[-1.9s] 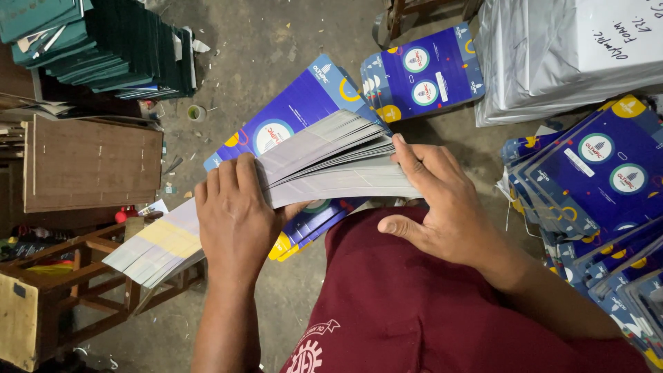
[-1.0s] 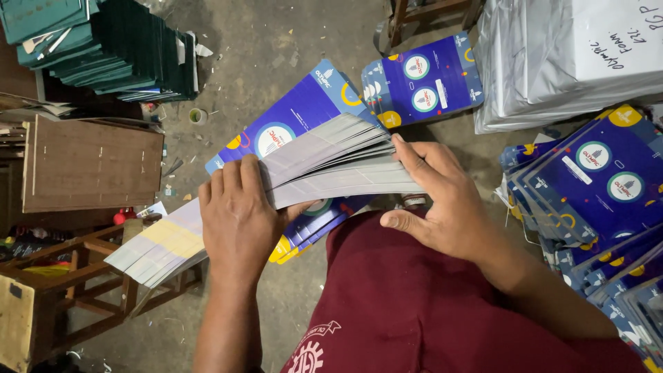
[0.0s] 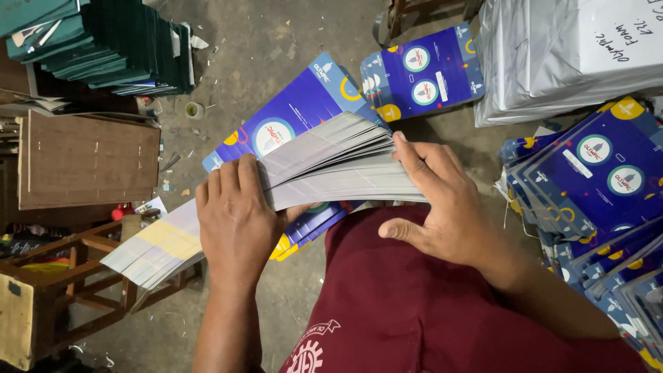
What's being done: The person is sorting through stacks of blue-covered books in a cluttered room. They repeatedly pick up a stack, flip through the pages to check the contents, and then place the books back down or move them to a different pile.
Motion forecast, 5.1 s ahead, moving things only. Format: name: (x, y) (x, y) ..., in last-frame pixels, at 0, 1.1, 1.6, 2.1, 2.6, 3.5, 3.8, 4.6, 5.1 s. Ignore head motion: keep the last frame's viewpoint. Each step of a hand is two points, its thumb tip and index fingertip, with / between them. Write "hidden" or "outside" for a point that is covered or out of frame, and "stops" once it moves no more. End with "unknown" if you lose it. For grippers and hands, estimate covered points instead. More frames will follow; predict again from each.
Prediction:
left hand: (315, 198)/(248, 157) (315, 198)/(254, 169) (317, 198)/(252, 164) (315, 197)/(253, 167) (318, 202)/(256, 169) (315, 198)/(252, 164) (314, 200)/(254, 168) (314, 195)/(249, 161) (315, 198)/(250, 162)
right hand: (378, 231)/(399, 135) (375, 224)/(392, 126) (376, 226)/(392, 128) (378, 226)/(390, 141) (383, 214)/(395, 141) (374, 227)/(390, 131) (377, 220)/(391, 137) (368, 228)/(387, 128) (375, 227)/(389, 140)

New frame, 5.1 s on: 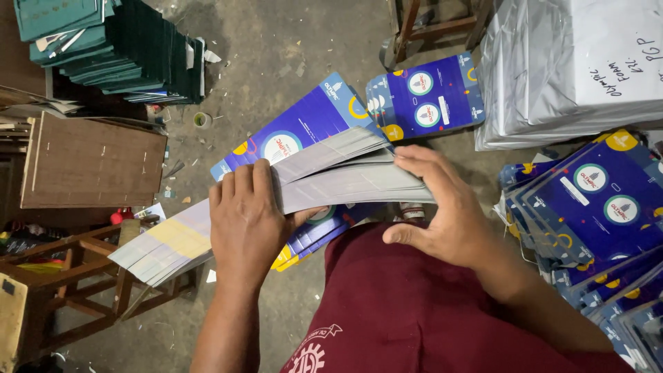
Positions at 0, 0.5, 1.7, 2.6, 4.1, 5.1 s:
stack of blue Olympic printed covers: (278, 192) (276, 191) (281, 194) (279, 192) (279, 194) (318, 222)
left hand: (324, 207)/(262, 168) (323, 206)/(263, 164) (324, 210)/(262, 164) (319, 203)/(261, 163) (320, 205)/(261, 164) (322, 238)/(312, 193)
right hand: (383, 239)/(402, 155) (377, 244)/(398, 142) (382, 235)/(398, 134) (373, 248)/(395, 149) (374, 246)/(393, 145) (388, 159)/(388, 121)

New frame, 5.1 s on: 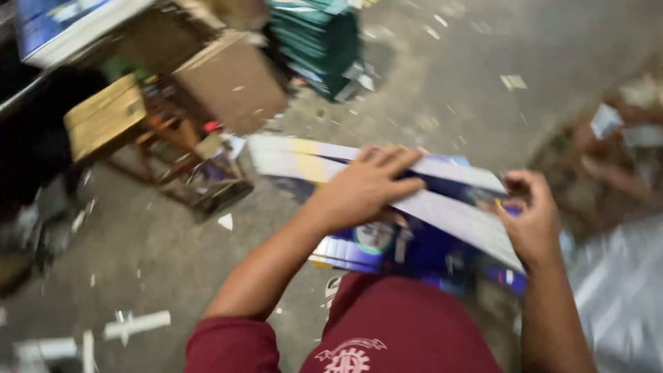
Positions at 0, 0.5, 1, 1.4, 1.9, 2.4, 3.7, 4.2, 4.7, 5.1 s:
stack of blue Olympic printed covers: (394, 212) (397, 229) (421, 260) (437, 241) (391, 259) (456, 247) (378, 230) (396, 209) (458, 200) (534, 205)
left hand: (399, 225)/(420, 186) (441, 275)/(445, 222) (427, 314)/(414, 252) (448, 306)/(429, 232) (455, 304)/(449, 236) (328, 235)/(315, 160) (263, 230)/(271, 194) unknown

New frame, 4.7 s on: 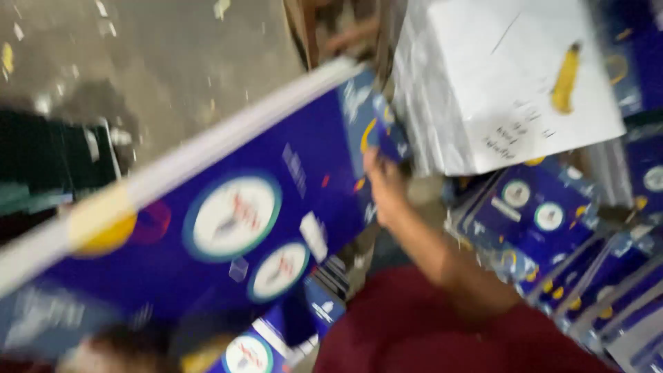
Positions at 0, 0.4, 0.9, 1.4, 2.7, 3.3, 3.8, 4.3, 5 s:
stack of blue Olympic printed covers: (212, 228) (329, 143) (330, 162) (317, 144) (316, 177) stops
second stack of blue Olympic printed covers: (264, 342) (264, 342) (264, 342) (264, 342) (264, 342) (231, 254) (256, 256) (217, 256) (134, 298)
left hand: (156, 317)/(153, 323) (263, 110)/(247, 138) (269, 167)/(269, 188) (264, 167)/(268, 177) (184, 275)/(156, 284) (188, 269)/(195, 267) (198, 261)/(206, 261) (172, 280)/(165, 273) (115, 332)/(59, 284)
right hand: (371, 149)/(362, 150) (396, 158)/(385, 161) (384, 159)/(385, 161) (370, 144)/(373, 148) (328, 217)/(328, 207) (290, 193)/(310, 175) (309, 187)/(318, 189) (315, 193)/(322, 182) (293, 221)/(296, 148)

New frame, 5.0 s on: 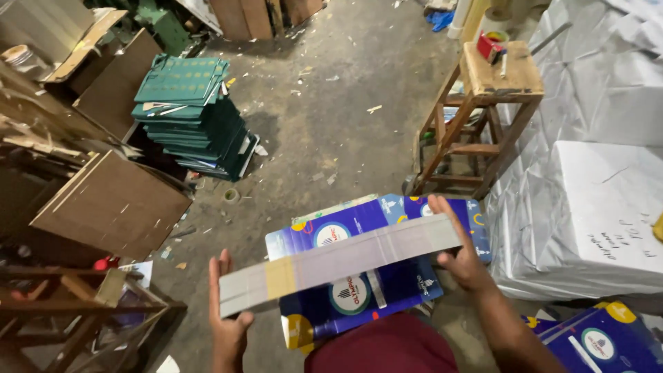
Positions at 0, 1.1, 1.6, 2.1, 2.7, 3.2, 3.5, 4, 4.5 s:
second stack of blue Olympic printed covers: (340, 267) (325, 241) (318, 254) (318, 249) (316, 246) (305, 246) (293, 269) (307, 268) (311, 274)
left hand: (248, 315)/(209, 260) (229, 298)/(210, 264) (240, 308)/(200, 277) (305, 293)/(251, 222) (312, 268)/(263, 244) (315, 276)/(271, 246) (348, 279)/(303, 242) (341, 288)/(295, 256) (342, 295)/(294, 258)
right hand: (436, 257)/(440, 201) (428, 245)/(432, 206) (404, 252)/(417, 202) (411, 255)/(418, 211) (371, 224)/(380, 207) (364, 215)/(367, 208) (349, 248)/(348, 223) (412, 245)/(376, 232) (446, 300)/(431, 251)

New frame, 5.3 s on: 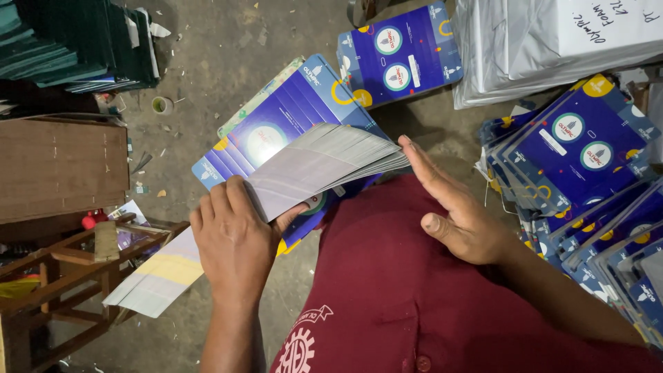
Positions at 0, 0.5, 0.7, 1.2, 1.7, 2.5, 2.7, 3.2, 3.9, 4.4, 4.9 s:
right hand: (423, 222)/(408, 148) (406, 208)/(403, 139) (405, 217)/(405, 143) (406, 224)/(407, 151) (396, 210)/(402, 140) (401, 223)/(407, 155) (401, 208)/(410, 143) (392, 229)/(404, 149) (387, 216)/(397, 141) (389, 227)/(399, 150) (384, 223)/(396, 143)

